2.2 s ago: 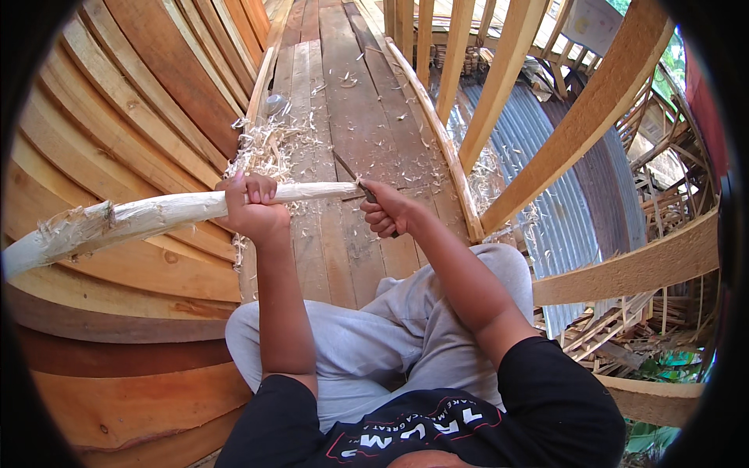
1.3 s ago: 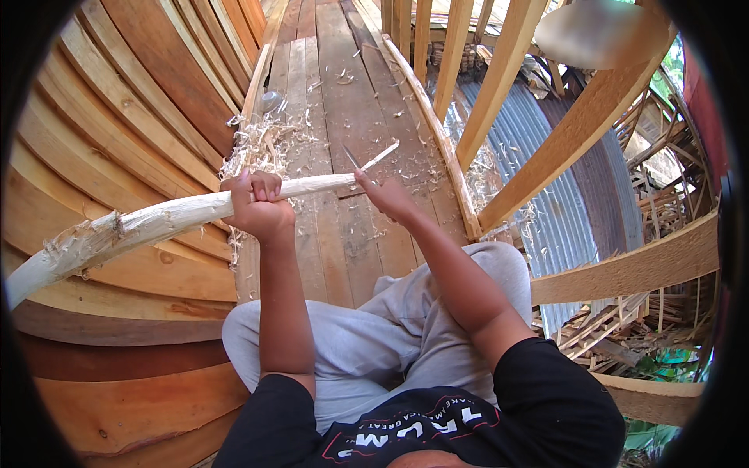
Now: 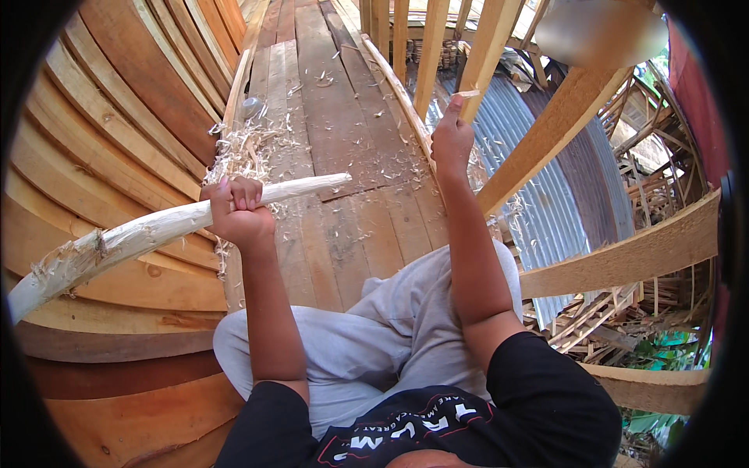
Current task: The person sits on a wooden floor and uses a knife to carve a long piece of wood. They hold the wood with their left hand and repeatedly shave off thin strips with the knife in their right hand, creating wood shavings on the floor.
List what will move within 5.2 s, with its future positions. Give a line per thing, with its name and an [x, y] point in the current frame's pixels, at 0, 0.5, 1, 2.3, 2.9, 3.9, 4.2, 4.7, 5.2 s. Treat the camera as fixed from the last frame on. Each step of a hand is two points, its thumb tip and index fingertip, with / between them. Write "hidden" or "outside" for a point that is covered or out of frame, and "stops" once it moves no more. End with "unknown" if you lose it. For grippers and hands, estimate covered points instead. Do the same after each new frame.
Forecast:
long pale wooden stick: [170, 223] [174, 216] [176, 214] [206, 137] [220, 113] [175, 217] [186, 193] [165, 217] [161, 200]
carving knife: [456, 98] [491, 118] [472, 138] [357, 172] [331, 172] [355, 165] [367, 147] [338, 175] [330, 209]
thin strip of wood shaving: [467, 94] [506, 123] hidden hidden hidden hidden hidden hidden hidden
left hand: [223, 183]/[225, 200] [237, 178]/[237, 195] [243, 178]/[243, 194] [285, 163]/[282, 161] [253, 168]/[269, 139] [214, 223]/[168, 171] [209, 196]/[176, 153] [153, 206]/[145, 177] [154, 195]/[157, 159]
right hand: [446, 103]/[436, 137] [481, 129]/[519, 134] [460, 163]/[486, 134] [361, 182]/[363, 181] [328, 209]/[338, 193] [356, 192]/[365, 186] [364, 167]/[368, 166] [346, 185]/[347, 183] [334, 222]/[338, 219]

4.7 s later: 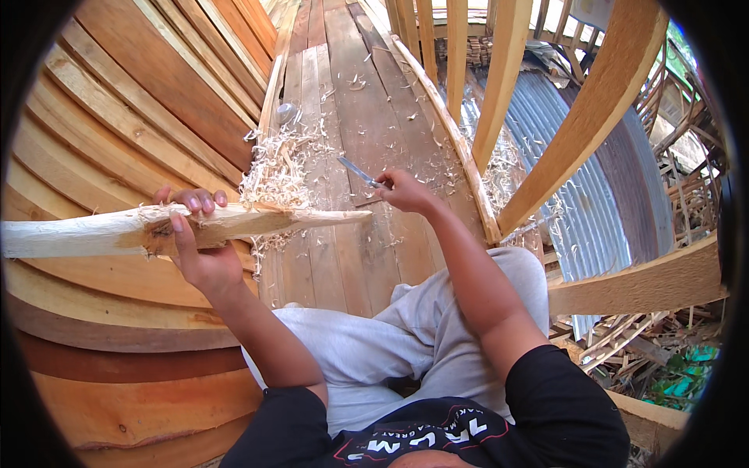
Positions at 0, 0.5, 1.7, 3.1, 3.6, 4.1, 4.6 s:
long pale wooden stick: [187, 227] [185, 211] [186, 208] [201, 214] [190, 213] [184, 216] [183, 221]
carving knife: [370, 180] [362, 213] [342, 211] [361, 212] [358, 214] [342, 215] [325, 221]
left hand: [175, 218]/[168, 191] [176, 207]/[181, 173] [223, 191]/[224, 193] [238, 212]/[233, 203] [223, 209]/[223, 203] [212, 206]/[211, 204] [217, 208]/[217, 204]
right hand: [378, 190]/[379, 188] [366, 226]/[371, 224] [351, 213]/[363, 230] [363, 211]/[372, 220] [366, 215]/[373, 223] [351, 213]/[358, 224] [348, 209]/[356, 225]

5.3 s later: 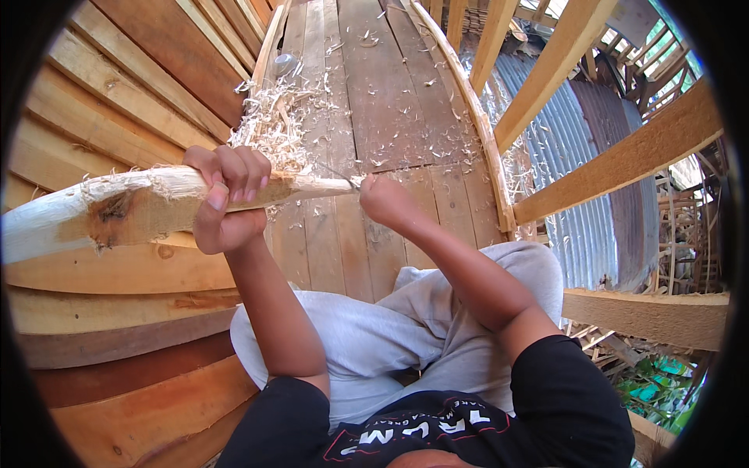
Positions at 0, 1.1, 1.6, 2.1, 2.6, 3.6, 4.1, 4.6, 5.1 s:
long pale wooden stick: [166, 201] [156, 190] [163, 195] [165, 191] [165, 188] [164, 193] [172, 188] [168, 192] [164, 192]
carving knife: [350, 183] [350, 180] [348, 187] [341, 180] [353, 179] [335, 183] [361, 182] [357, 184] [350, 178]
left hand: [216, 193]/[213, 181] [210, 175]/[208, 168] [218, 186]/[214, 174] [214, 175]/[214, 167] [210, 162]/[208, 162] [209, 169]/[206, 167] [213, 167]/[212, 164] [206, 165]/[201, 166] [211, 170]/[200, 166]

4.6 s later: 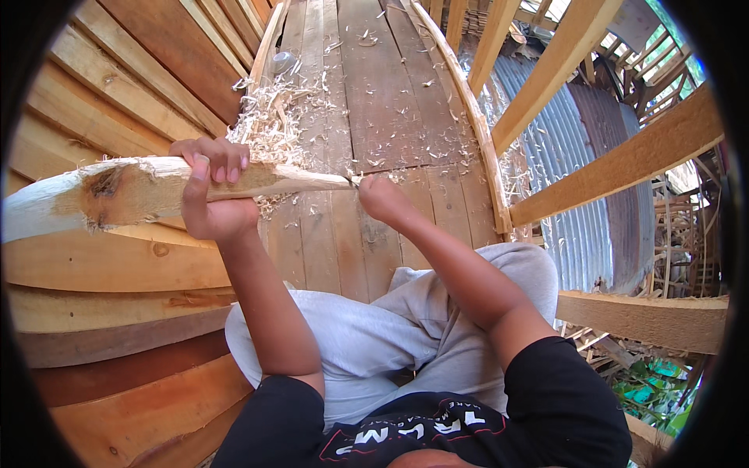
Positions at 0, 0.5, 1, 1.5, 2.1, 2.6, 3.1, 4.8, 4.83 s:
carving knife: [353, 184] [347, 178] [371, 173] [350, 170] [355, 178] [358, 176] [358, 174] [364, 177] [354, 179]
left hand: [202, 162]/[198, 163] [208, 167]/[197, 162] [214, 172]/[210, 163] [210, 165]/[204, 159] [202, 172]/[202, 166] [198, 170]/[200, 165] [192, 167]/[194, 168] [215, 166]/[214, 161] [215, 168]/[214, 162]
right hand: [369, 176]/[372, 192] [368, 172]/[376, 189] [377, 156]/[382, 178] [360, 173]/[369, 197] [360, 175]/[381, 196] [364, 174]/[379, 201] [359, 174]/[377, 196] [370, 177]/[371, 201] [369, 175]/[370, 198]

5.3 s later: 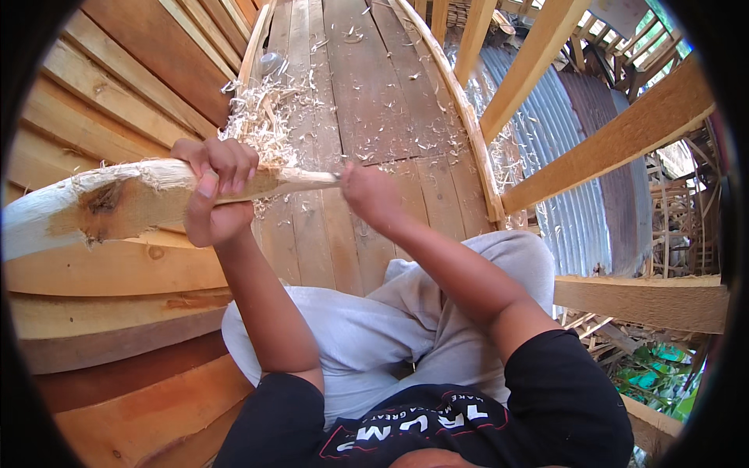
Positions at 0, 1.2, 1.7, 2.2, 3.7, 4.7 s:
long pale wooden stick: [158, 195] [155, 184] [168, 138] [170, 176] [190, 181] [192, 188]
carving knife: [341, 179] [379, 186] [336, 163] [333, 173] [330, 159] [361, 140]
left hand: [207, 182]/[203, 171] [219, 195]/[214, 171] [235, 153]/[216, 109] [216, 161]/[208, 146] [245, 151]/[236, 156] [221, 186]/[226, 161]
right hand: [352, 175]/[360, 195] [378, 190]/[388, 201] [345, 165]/[355, 186] [346, 170]/[351, 195] [347, 152]/[353, 176] [375, 139]/[374, 163]

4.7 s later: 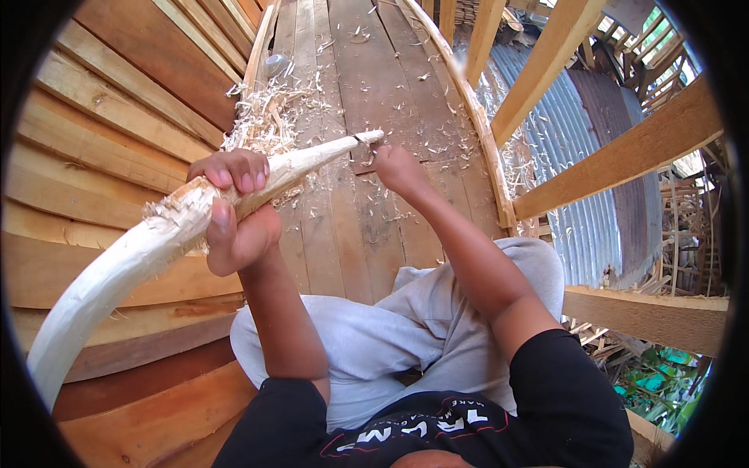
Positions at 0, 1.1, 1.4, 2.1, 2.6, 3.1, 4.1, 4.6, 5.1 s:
long pale wooden stick: [187, 213] [181, 201] [179, 200] [180, 213] [168, 218] [172, 212] [166, 217] [179, 207] [175, 209]
carving knife: [365, 145] [319, 162] [396, 150] [377, 155] [312, 167] [374, 155] [373, 157] [383, 150] [382, 152]
left hand: [216, 210]/[220, 182] [184, 188]/[193, 183] [197, 189]/[209, 173] [190, 191]/[201, 183] [174, 191]/[184, 188] [179, 187]/[189, 185] [185, 186]/[194, 179] [192, 186]/[201, 175] [190, 186]/[200, 176]
right hand: [380, 144]/[380, 168] [348, 153]/[356, 181] [393, 145]/[402, 160] [386, 152]/[391, 170] [348, 156]/[358, 176] [388, 150]/[388, 169] [381, 153]/[386, 169] [396, 144]/[399, 165] [397, 149]/[400, 165]

